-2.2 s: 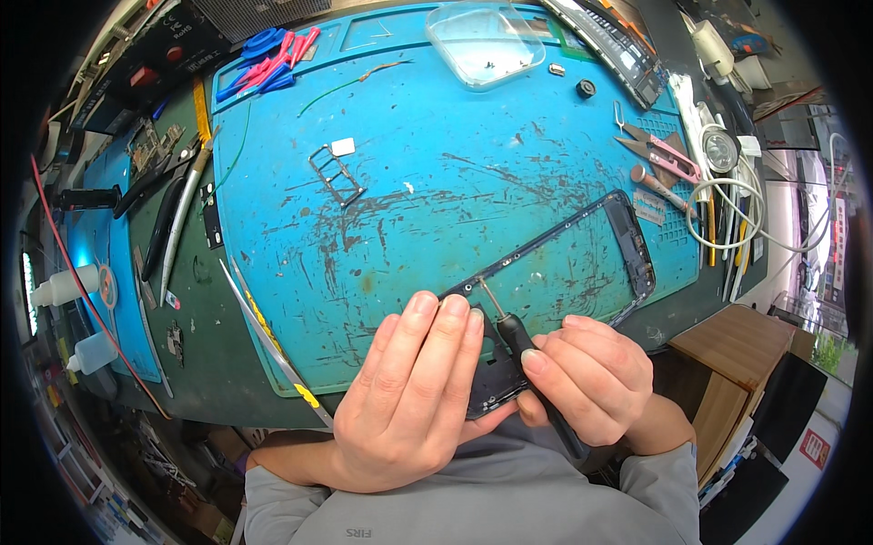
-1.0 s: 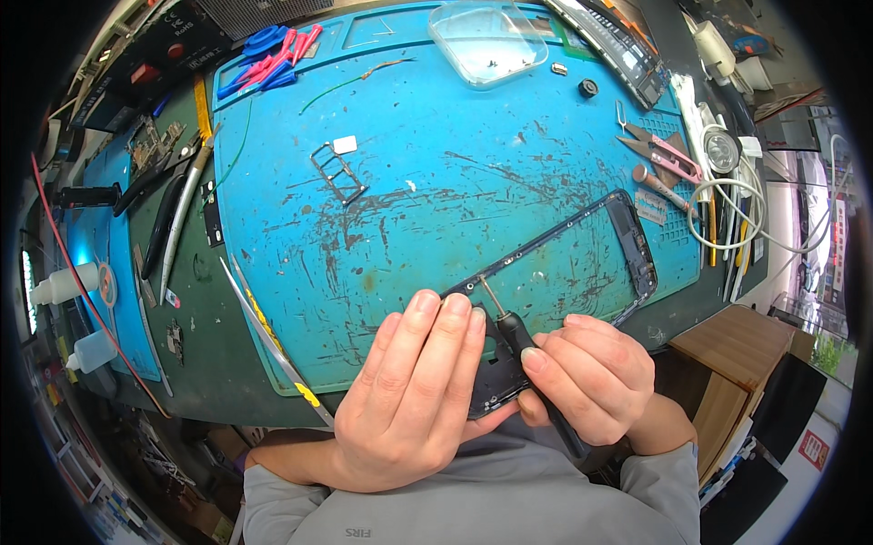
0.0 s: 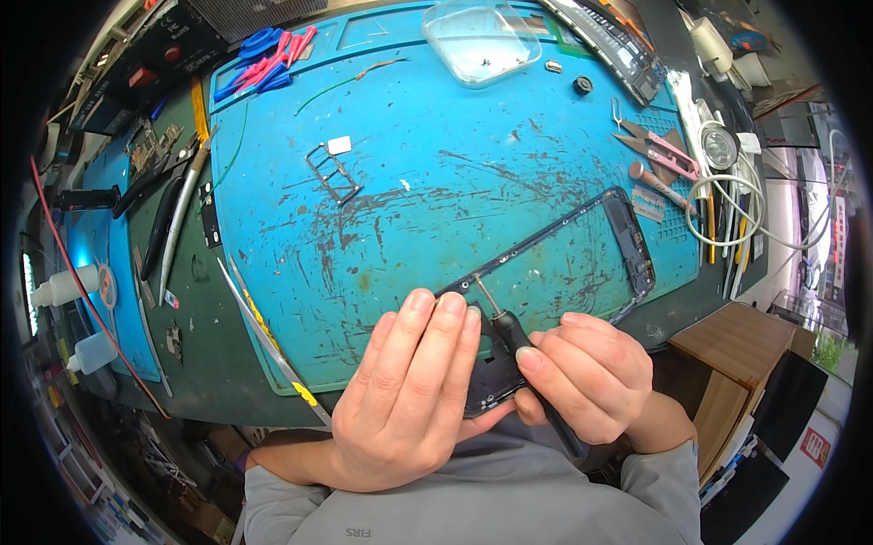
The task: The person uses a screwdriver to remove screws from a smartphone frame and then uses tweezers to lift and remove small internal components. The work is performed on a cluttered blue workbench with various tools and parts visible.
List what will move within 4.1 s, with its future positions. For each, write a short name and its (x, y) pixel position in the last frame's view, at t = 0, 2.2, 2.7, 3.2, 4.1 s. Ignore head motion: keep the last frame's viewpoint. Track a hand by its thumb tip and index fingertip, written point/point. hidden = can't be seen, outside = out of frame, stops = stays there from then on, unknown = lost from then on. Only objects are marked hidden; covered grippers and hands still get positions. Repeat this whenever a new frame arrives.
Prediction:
black-handled screwdriver tool: (531, 368) (551, 359) (549, 359) (594, 367) (549, 354)
right hand: (516, 384)/(518, 349) (533, 378)/(540, 337) (529, 376)/(537, 336) (552, 409)/(578, 366) (535, 366)/(537, 329)

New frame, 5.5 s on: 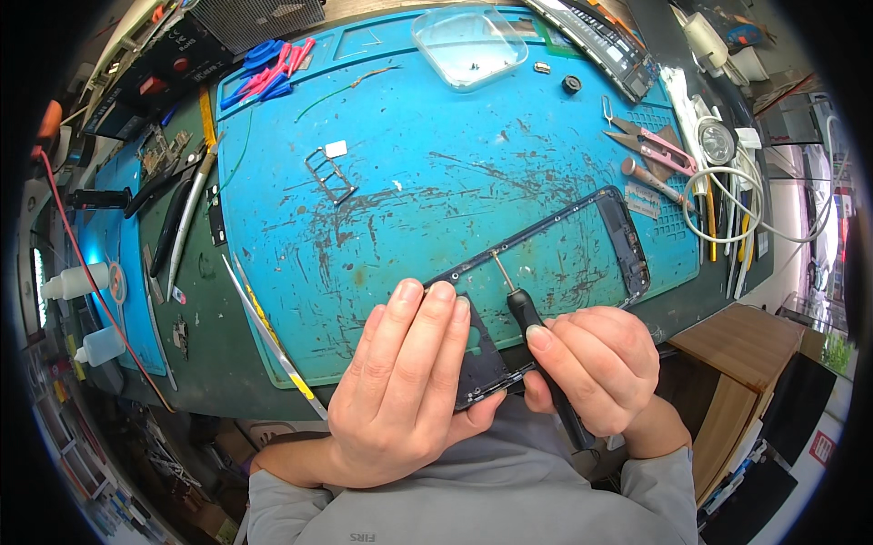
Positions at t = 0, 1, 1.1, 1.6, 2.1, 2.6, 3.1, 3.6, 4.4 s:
black-handled screwdriver tool: (540, 352) (542, 353) (542, 353) (540, 351) (540, 351) (539, 352) (562, 354) (576, 360) (629, 396)
dark smartphone frame: hidden hidden hidden (527, 289) (526, 289) (527, 289) (527, 291) (530, 292) (535, 312)
right hand: (529, 365)/(529, 327) (527, 367)/(530, 329) (529, 366)/(530, 327) (528, 363)/(527, 328) (528, 365)/(526, 328) (525, 367)/(528, 330) (536, 377)/(549, 335) (541, 403)/(570, 350) (575, 467)/(638, 433)

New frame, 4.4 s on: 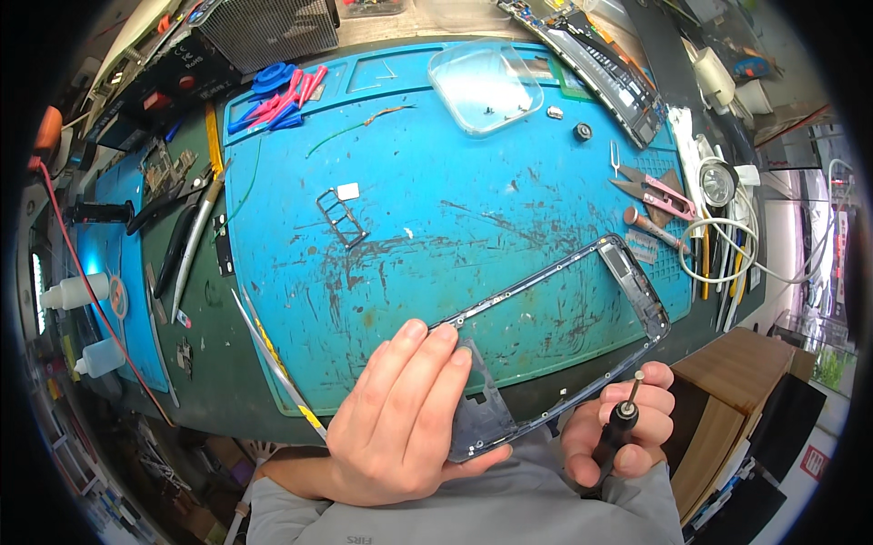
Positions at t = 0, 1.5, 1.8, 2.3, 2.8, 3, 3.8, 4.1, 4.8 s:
black-handled screwdriver tool: (617, 431) (525, 410) (527, 403) stops
left hand: (516, 441)/(449, 352) (502, 420)/(454, 354) stops
right hand: (564, 492)/(623, 466) (509, 439)/(518, 402) (508, 432)/(516, 392) stops

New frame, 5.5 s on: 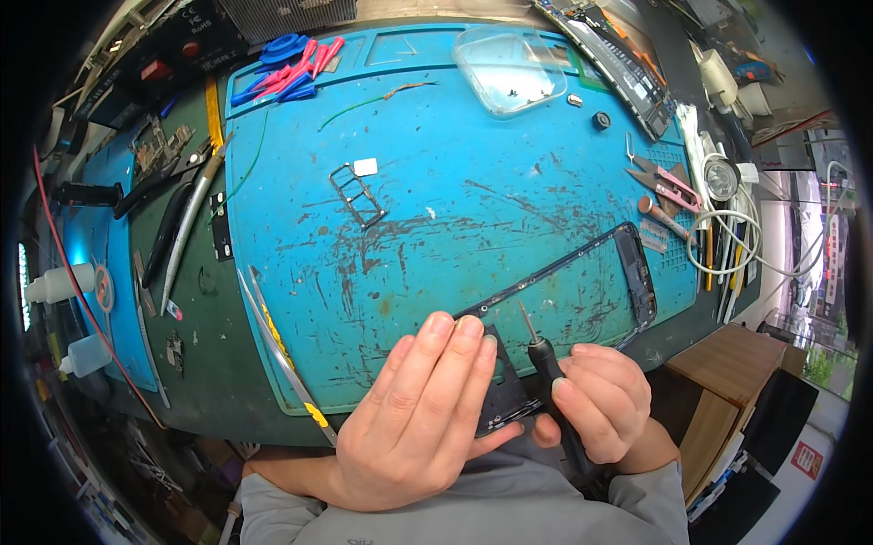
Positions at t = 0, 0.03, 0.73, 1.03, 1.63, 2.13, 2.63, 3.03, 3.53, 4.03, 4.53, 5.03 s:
black-handled screwdriver tool: (557, 394) (558, 393) (679, 378) (671, 431) (342, 422) (159, 342) (159, 342) (159, 342) (187, 302) (171, 367) (168, 341) (181, 334)
left hand: (515, 411)/(472, 343) (515, 412)/(471, 344) (526, 399)/(497, 317) (529, 444)/(535, 413) (305, 477)/(302, 456) (314, 478)/(321, 482) (155, 340)/(133, 318) (174, 290)/(151, 273) (167, 268)/(169, 241) (157, 309)/(152, 273) (170, 335)/(163, 306) (181, 332)/(170, 310)
right hand: (529, 420)/(541, 379) (530, 420)/(542, 378) (653, 428)/(699, 322) (627, 439)/(682, 362) (183, 295)/(187, 278) (374, 461)/(309, 452) (633, 373)/(628, 352) (624, 347)/(620, 330) (624, 339)/(622, 321) (623, 337)/(621, 322) (620, 345)/(618, 329) (619, 346)/(617, 330)

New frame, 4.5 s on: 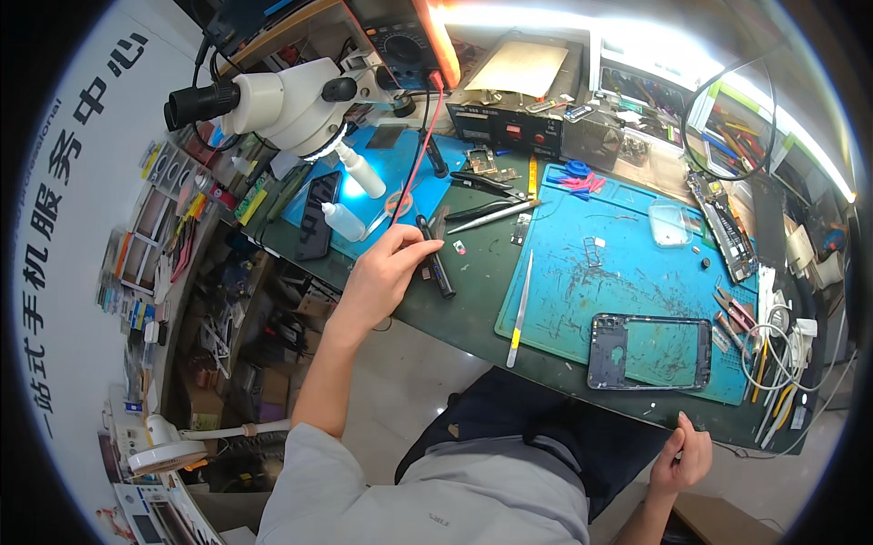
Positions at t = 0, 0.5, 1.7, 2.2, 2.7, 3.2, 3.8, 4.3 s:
metal tweezers with yellow tape: (521, 311) (521, 311) (521, 311) (521, 311) (521, 311) (549, 304) (522, 266) (534, 254)
left hand: (420, 261)/(435, 243) (432, 264)/(443, 247) (531, 368)/(534, 311) (555, 388)/(609, 323) (522, 363)/(535, 330) (505, 335)/(523, 300) (498, 286)/(510, 264) (573, 345)/(575, 294)
right hand: (681, 426)/(684, 415) (680, 429)/(683, 418) (738, 398)/(749, 380) (770, 392)/(773, 379) (736, 420)/(739, 424) (759, 408)/(769, 404) (750, 402)/(755, 401) (750, 352)/(756, 333)

